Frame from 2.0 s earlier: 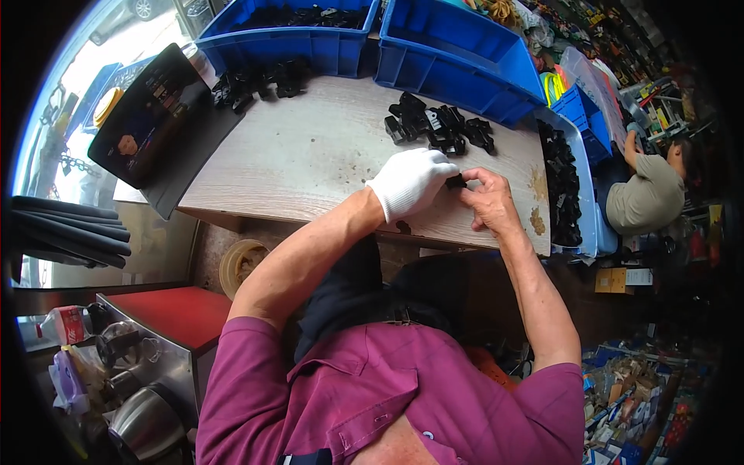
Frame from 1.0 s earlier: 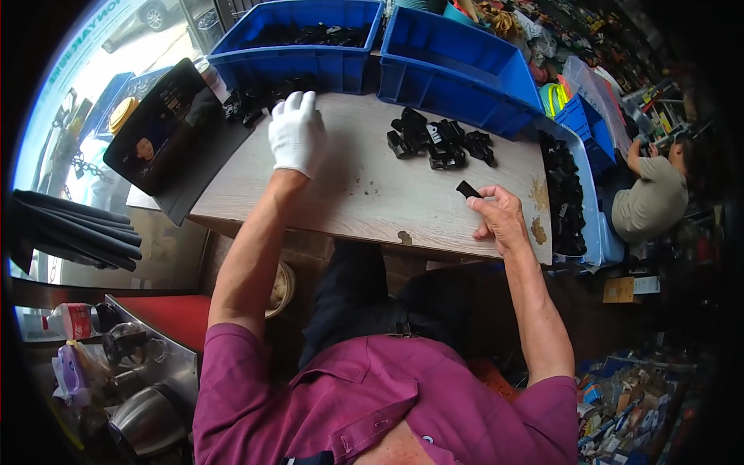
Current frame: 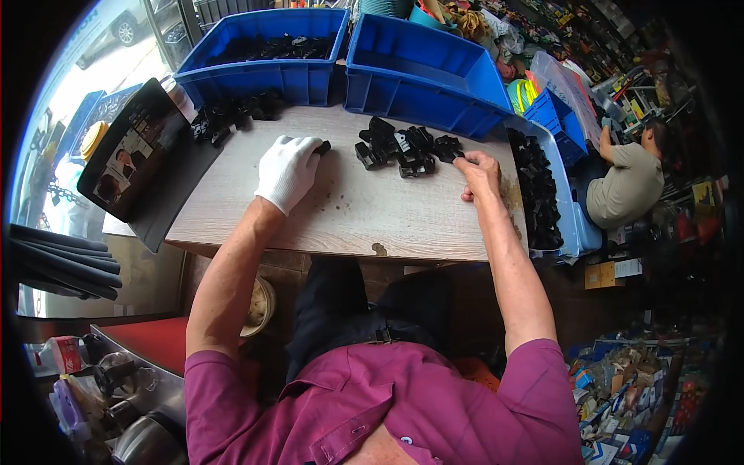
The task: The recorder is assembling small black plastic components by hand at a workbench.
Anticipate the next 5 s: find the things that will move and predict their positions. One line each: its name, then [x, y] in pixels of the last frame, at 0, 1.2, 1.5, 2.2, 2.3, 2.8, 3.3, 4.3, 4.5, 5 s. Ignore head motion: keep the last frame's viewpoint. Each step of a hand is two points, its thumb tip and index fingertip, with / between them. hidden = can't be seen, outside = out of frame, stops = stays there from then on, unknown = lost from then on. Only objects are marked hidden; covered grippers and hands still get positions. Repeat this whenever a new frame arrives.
small black plastic insert: [322, 148] [428, 202] hidden hidden hidden hidden hidden hidden hidden hidden
black plastic housing: [457, 156] [437, 204] [451, 206] [434, 205] [433, 204] [434, 198] [451, 189] hidden hidden hidden
small black plastic insert: hidden hidden hidden hidden hidden hidden [286, 147] [313, 158] [313, 160] [325, 164]
black plastic housing: hidden hidden hidden hidden hidden hidden hidden [426, 166] [425, 167] [410, 169]
left hand: [313, 152]/[315, 146] [416, 201]/[430, 192] [430, 215]/[445, 203] [414, 209]/[425, 193] [363, 175]/[373, 155] [234, 132]/[236, 130] [279, 143]/[288, 137] [296, 165]/[315, 146] [296, 163]/[318, 147] [303, 166]/[326, 151]
right hand: [455, 159]/[462, 158] [429, 212]/[431, 201] [438, 215]/[436, 201] [433, 211]/[437, 203] [434, 211]/[439, 203] [432, 207]/[438, 200] [453, 193]/[457, 192] [416, 175]/[422, 157] [413, 176]/[419, 160] [409, 179]/[416, 165]

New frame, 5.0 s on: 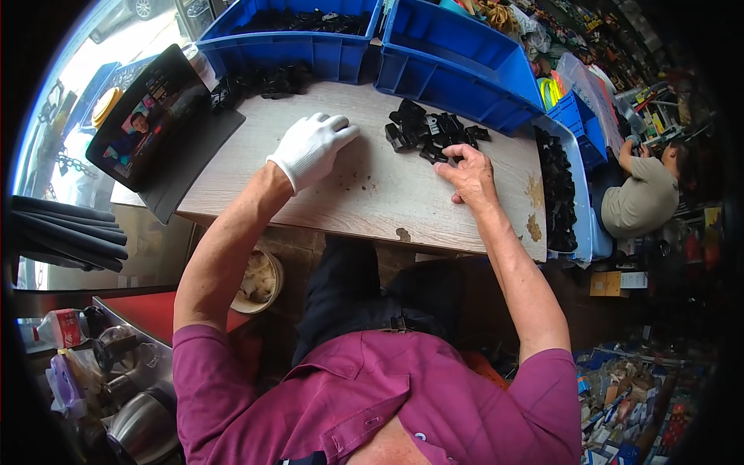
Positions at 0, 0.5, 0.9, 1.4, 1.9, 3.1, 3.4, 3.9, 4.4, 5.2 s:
small black plastic insert: [352, 142] [364, 147] [421, 170] hidden hidden hidden hidden hidden hidden hidden
black plastic housing: [437, 156] [434, 157] [429, 175] [440, 179] [443, 179] [437, 170] [437, 168] [436, 169] [433, 171] hidden
small black plastic insert: hidden hidden hidden hidden hidden hidden hidden [296, 122] [301, 127] [354, 153]
left hand: [329, 143]/[353, 130] [351, 151]/[363, 139] [408, 169]/[424, 158] [424, 179]/[439, 170] [421, 189]/[438, 173] [265, 111]/[263, 92] [284, 128]/[290, 106] [288, 129]/[290, 116] [294, 131]/[292, 124] [344, 160]/[354, 144]
right hand: [436, 166]/[443, 153] [434, 168]/[441, 159] [429, 185]/[431, 173] [435, 188]/[435, 175] [437, 189]/[433, 177] [435, 179]/[443, 174] [434, 176]/[443, 172] [434, 177]/[440, 174] [433, 179]/[440, 175] [568, 189]/[565, 192]

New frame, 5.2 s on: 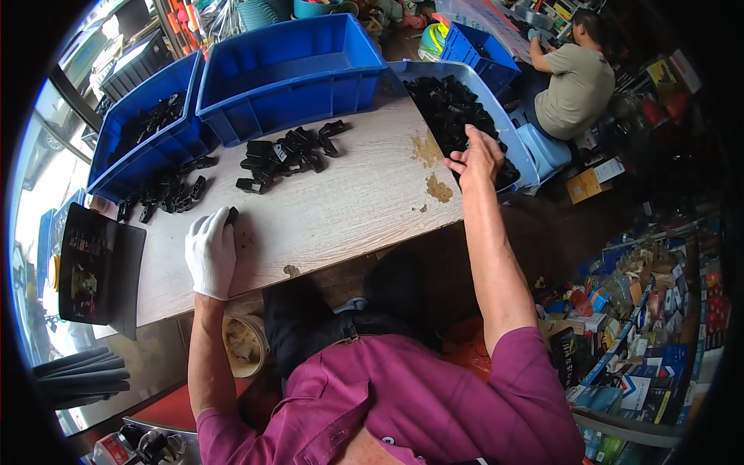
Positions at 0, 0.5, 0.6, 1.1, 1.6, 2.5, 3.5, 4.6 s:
small black plastic insert: [231, 216] [246, 211] [245, 210] [246, 211] [244, 211] [316, 198] hidden hidden
black plastic housing: [329, 148] [333, 147] [328, 147] [330, 162] [329, 160] [323, 202] [334, 192] hidden
small black plastic insert: hidden hidden hidden [197, 189] [197, 189] [197, 189] [198, 184] [213, 199]
left hand: [227, 226]/[227, 209] [241, 222]/[241, 207] [239, 222]/[240, 206] [243, 222]/[242, 206] [240, 221]/[238, 205] [309, 206]/[319, 191] [206, 210]/[202, 188] [208, 208]/[209, 196]
right hand: [466, 125]/[467, 130] [337, 142]/[349, 147] [328, 144]/[339, 149] [338, 171]/[346, 164] [335, 171]/[346, 160] [334, 210]/[334, 201] [340, 198]/[349, 189] [342, 131]/[352, 111]

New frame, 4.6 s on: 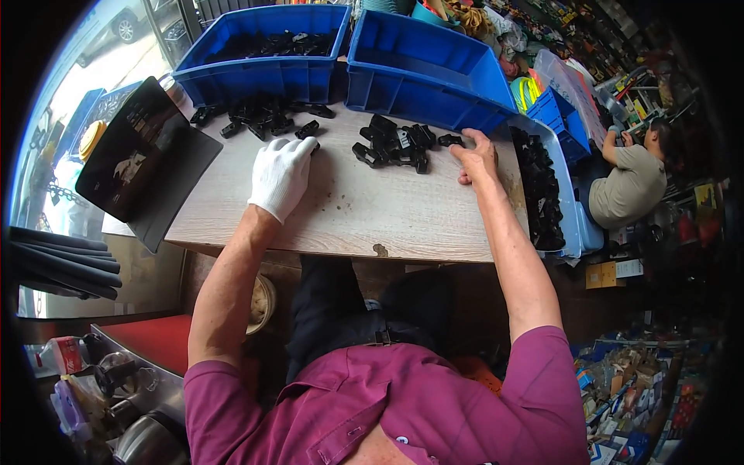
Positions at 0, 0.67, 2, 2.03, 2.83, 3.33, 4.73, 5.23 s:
small black plastic insert: [315, 148] [366, 154] hidden hidden hidden hidden hidden hidden
black plastic housing: [451, 141] hidden [435, 182] [455, 171] hidden hidden hidden hidden
small black plastic insert: [307, 129] [307, 129] [309, 125] [313, 124] [338, 145] [329, 150] [376, 170] hidden
black plastic housing: hidden hidden hidden hidden [423, 156] [415, 182] [393, 188] [408, 194]
left hand: [306, 153]/[313, 142] [362, 164]/[363, 149] [311, 137]/[312, 125] [312, 137]/[313, 127] [329, 151]/[334, 138] [388, 193]/[402, 173] [367, 178]/[377, 163] [392, 200]/[408, 191]
right hand: [451, 146]/[463, 132] [421, 167]/[424, 168] [434, 187]/[440, 185] [456, 174]/[461, 175] [414, 163]/[431, 161] [424, 182]/[427, 194] [398, 200]/[402, 188] [402, 204]/[403, 194]

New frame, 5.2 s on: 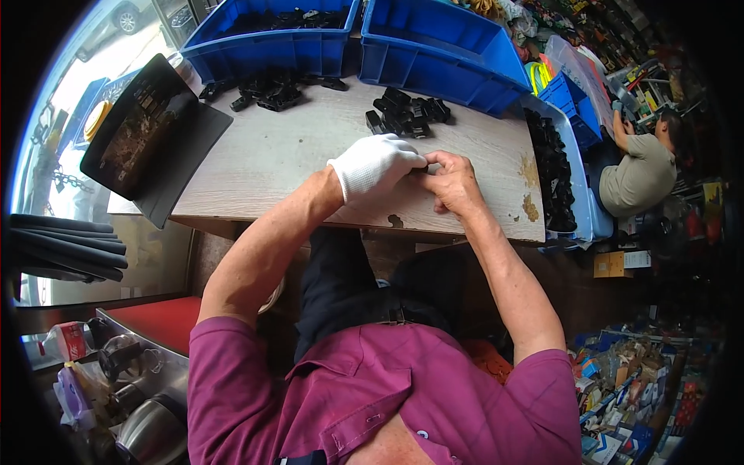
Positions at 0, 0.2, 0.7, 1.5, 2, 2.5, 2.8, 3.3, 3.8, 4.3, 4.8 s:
small black plastic insert: hidden hidden hidden [366, 100] [359, 100] [353, 114] [341, 115] [346, 113] [364, 121] hidden hidden
black plastic housing: hidden hidden hidden [426, 131] [421, 133] [405, 144] [405, 144] [406, 142] [408, 141] [415, 152] [417, 155]
left hand: [406, 173]/[422, 164] [405, 175]/[419, 163] [355, 120]/[363, 98] [353, 103]/[356, 95] [355, 103]/[351, 97] [342, 109]/[342, 114] [344, 112]/[341, 102] [339, 109]/[337, 107] [353, 126]/[361, 113] [397, 154]/[410, 148] [392, 168]/[406, 153]
right hand: [416, 178]/[417, 168] [418, 177]/[417, 165] [436, 168]/[443, 165] [423, 140]/[431, 122] [416, 145]/[432, 152] [423, 156]/[431, 147] [417, 160]/[419, 132] [406, 158]/[411, 138] [406, 154]/[413, 140] [407, 163]/[407, 151] [410, 165]/[407, 151]

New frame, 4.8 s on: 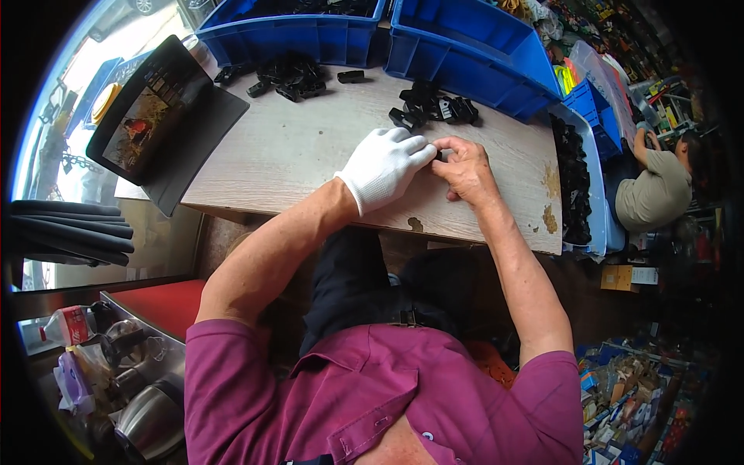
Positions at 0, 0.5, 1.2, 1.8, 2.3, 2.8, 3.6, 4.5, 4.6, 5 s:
small black plastic insert: [350, 77] [363, 86] [379, 98] [375, 90] [437, 140] hidden hidden hidden hidden hidden
black plastic housing: hidden [467, 112] [467, 112] [477, 132] [460, 151] [463, 164] [467, 160] hidden hidden hidden
small black plastic insert: hidden hidden hidden hidden [317, 92] [317, 92] hidden [365, 109] stops
black plastic housing: hidden hidden hidden hidden hidden hidden [455, 106] [457, 104] [459, 104] [462, 137]
left hand: [413, 167]/[429, 152] [351, 85]/[357, 70] [366, 103]/[368, 102] [367, 96]/[370, 91] [423, 145]/[437, 128] [446, 165]/[462, 155] [331, 104]/[336, 88] [352, 118]/[356, 113] [351, 118]/[354, 114] [350, 115]/[357, 106]
right hand: [432, 165]/[429, 150] [450, 160]/[457, 156] [472, 127]/[483, 114] [481, 132]/[485, 134] [460, 159]/[466, 150] [457, 172]/[454, 159] [470, 165]/[477, 162] [458, 105]/[462, 111] [459, 106]/[461, 112] [462, 147]/[470, 145]

